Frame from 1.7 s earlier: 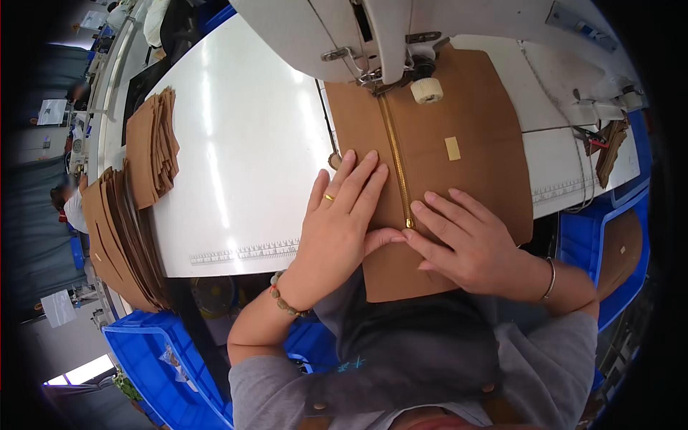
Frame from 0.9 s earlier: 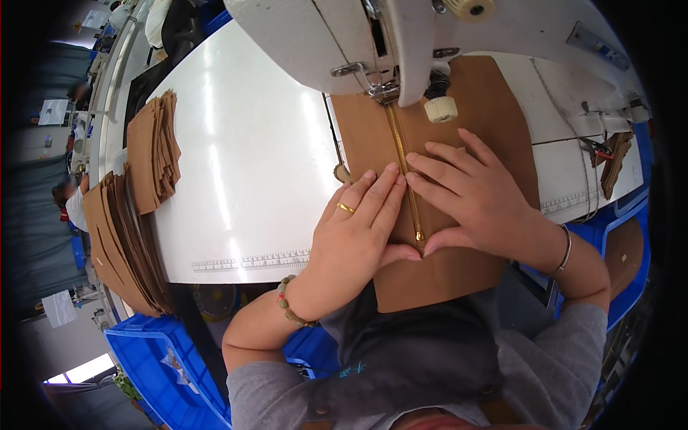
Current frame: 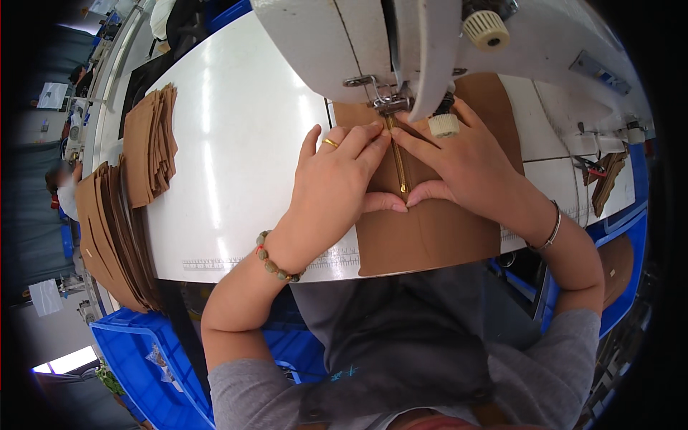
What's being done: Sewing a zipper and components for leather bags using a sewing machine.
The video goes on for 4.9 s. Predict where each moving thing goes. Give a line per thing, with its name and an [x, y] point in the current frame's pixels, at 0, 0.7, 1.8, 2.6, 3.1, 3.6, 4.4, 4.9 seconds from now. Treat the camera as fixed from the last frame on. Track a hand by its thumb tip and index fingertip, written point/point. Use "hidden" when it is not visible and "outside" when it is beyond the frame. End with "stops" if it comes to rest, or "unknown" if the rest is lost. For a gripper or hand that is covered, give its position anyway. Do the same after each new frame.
brown leather panel with gold zipper: [430, 156] [427, 142] [424, 136] [422, 115] [410, 107] [406, 115] [402, 103] [403, 103]
left hand: [396, 209]/[383, 133] [396, 192]/[383, 127] [395, 205]/[391, 158] [389, 162]/[380, 128] [391, 161]/[384, 126] [395, 180]/[386, 131] [395, 173]/[382, 128] [392, 168]/[384, 126]
right hand: [410, 201]/[403, 138] [410, 187]/[406, 133] [416, 190]/[406, 156] [408, 162]/[406, 135] [414, 156]/[402, 125] [447, 110]/[431, 104] [412, 163]/[400, 123] [412, 158]/[399, 120]

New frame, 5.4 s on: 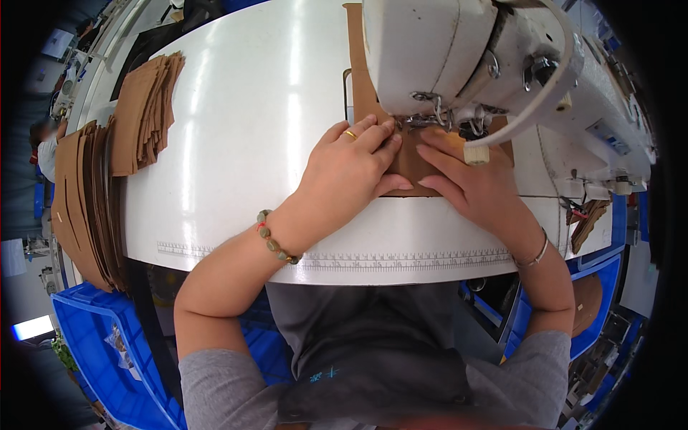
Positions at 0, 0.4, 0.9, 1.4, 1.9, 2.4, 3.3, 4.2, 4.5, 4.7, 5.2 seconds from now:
brown leather panel with gold zipper: [419, 124] [425, 130] [427, 132] [429, 131] [429, 128] [436, 140] [450, 181] [443, 181] stops
left hand: [401, 183]/[397, 136] [407, 181]/[402, 136] [409, 180]/[404, 137] [409, 180]/[404, 136] [408, 177]/[403, 136] [423, 273]/[425, 252] [405, 213]/[391, 172] [395, 199]/[384, 137] [394, 196]/[382, 135] unknown

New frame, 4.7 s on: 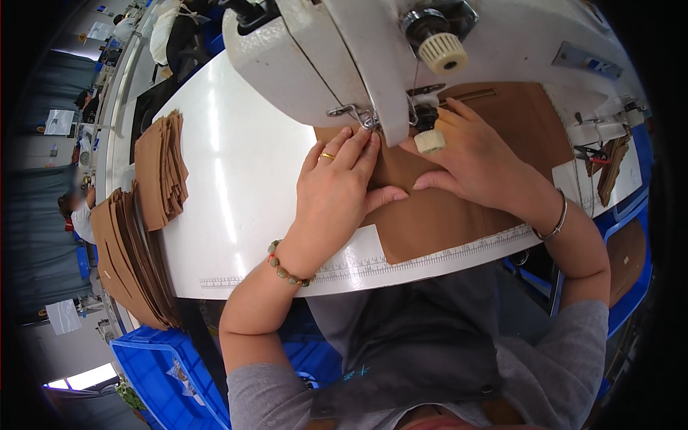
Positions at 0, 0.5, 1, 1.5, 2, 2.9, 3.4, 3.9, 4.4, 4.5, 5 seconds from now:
brown leather panel with gold zipper: [443, 164] [443, 163] [442, 163] [443, 156] [449, 152] [446, 151] [451, 238] [446, 232] [452, 225] [450, 224] [450, 242]
red-handled thread snips: [591, 155] [591, 155] [591, 155] [591, 155] [591, 155] [583, 154] [625, 161] [497, 207] [442, 202] [427, 198] [457, 173]
right hand: [419, 187]/[409, 144] [439, 85]/[431, 79] [439, 124]/[466, 122] [352, 257]/[343, 182] [293, 238]/[305, 152] [595, 157]/[593, 144] [632, 171]/[631, 158] [474, 209]/[472, 127] [420, 181]/[409, 122] [412, 176]/[391, 129] [456, 189]/[457, 160]

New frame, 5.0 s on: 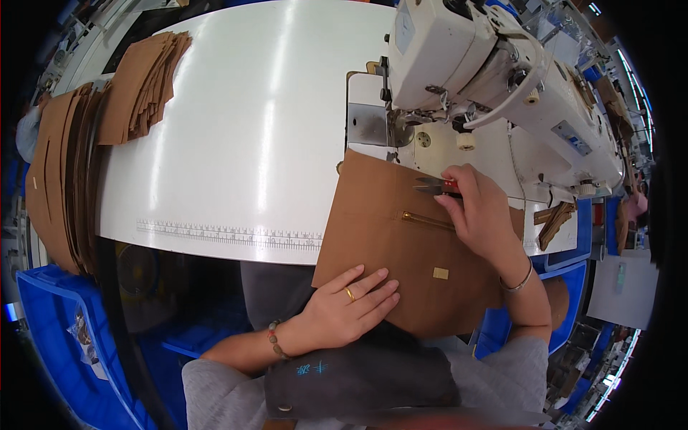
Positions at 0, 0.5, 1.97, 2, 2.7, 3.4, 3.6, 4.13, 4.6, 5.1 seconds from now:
brown leather panel with gold zipper: [417, 243] [413, 250] [548, 224] [560, 248] [547, 306] stops
red-handled thread snips: [439, 186] [432, 164] hidden hidden [560, 222] stops
brown zipper strip with gold teeth: hidden hidden hidden hidden hidden hidden hidden [536, 237] [523, 240] [504, 233]
left hand: [374, 309]/[391, 296] [370, 314]/[386, 302] [325, 274]/[338, 269] [322, 269]/[336, 262] [308, 230]/[315, 212] [311, 232]/[320, 215] [312, 233]/[322, 216] [313, 234]/[326, 216] [322, 238]/[335, 220] [327, 238]/[339, 217]
right hand: [436, 198]/[447, 174] [434, 176]/[440, 163] [592, 300]/[587, 294] [603, 313]/[596, 305] [561, 222]/[561, 212] [557, 229]/[556, 219] [572, 228]/[575, 220] [551, 225]/[551, 219] [537, 230]/[542, 211] [534, 236]/[538, 220]

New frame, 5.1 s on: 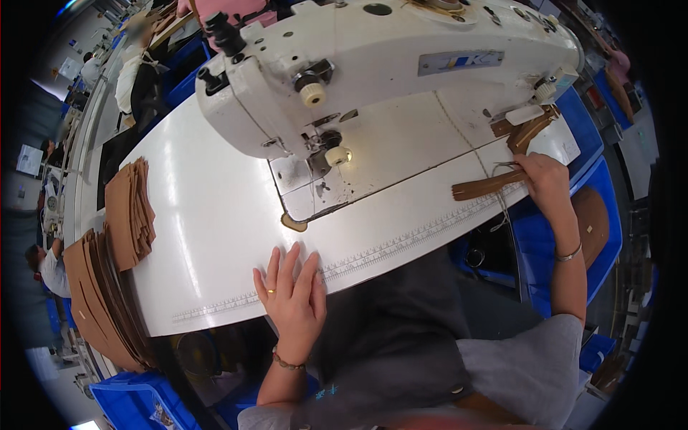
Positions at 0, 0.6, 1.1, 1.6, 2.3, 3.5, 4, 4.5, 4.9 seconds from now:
brown zipper strip with gold teeth: [489, 186] [407, 231] [376, 240] [375, 243] [376, 243] [377, 222] [384, 218] [389, 218] [388, 208]
small brown rectangular fabric piece: hidden hidden hidden [123, 210] [125, 207] [340, 242] [356, 235] [361, 234] [359, 223]
left hand: [308, 277]/[308, 256] [292, 192]/[280, 162] [280, 165]/[286, 144] [131, 226]/[130, 235] [115, 217]/[120, 218] [304, 209]/[312, 197] [317, 224]/[319, 183] [329, 222]/[318, 180] [326, 209]/[312, 171]
right hand: [522, 171]/[516, 153] [408, 238]/[404, 231] [383, 235]/[369, 226] [389, 228]/[370, 223] [391, 228]/[368, 222] [357, 196]/[332, 186] [357, 191]/[334, 185] [358, 188]/[337, 179] [351, 173]/[330, 170]

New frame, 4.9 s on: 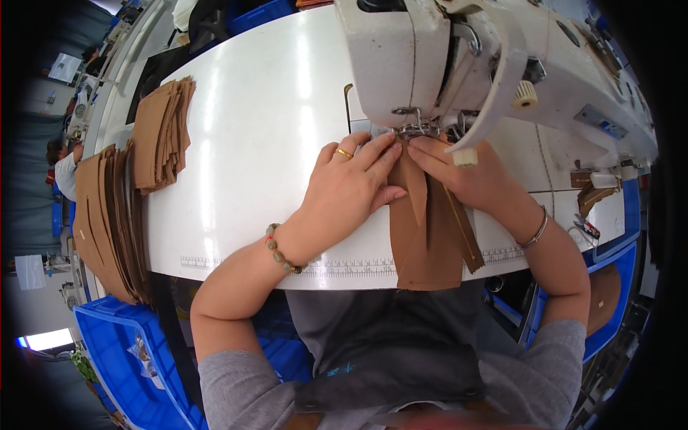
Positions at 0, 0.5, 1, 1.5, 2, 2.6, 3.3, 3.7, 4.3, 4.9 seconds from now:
brown zipper strip with gold teeth: [458, 215] [456, 279] [448, 249] [437, 213] [426, 220] [423, 219] [416, 217] [415, 219] [418, 220] [421, 213]
small brown rectangular fabric piece: [425, 220] [422, 205] [427, 208] [424, 208] [432, 212] [431, 212] stops
left hand: [395, 194]/[394, 147] [382, 302]/[401, 279] [400, 211]/[403, 175] [399, 227]/[401, 176] [407, 234]/[400, 177] [408, 236]/[396, 169] [406, 238]/[392, 161] [406, 241]/[390, 163] [410, 240]/[397, 162] [408, 240]/[400, 163]
right hand: [431, 164]/[412, 152] [431, 253]/[408, 233] [429, 303]/[409, 279] [437, 253]/[426, 238] [426, 199]/[409, 181] [422, 203]/[411, 181] [419, 204]/[405, 170] [419, 212]/[403, 173] [423, 213]/[408, 173] [428, 199]/[415, 169]

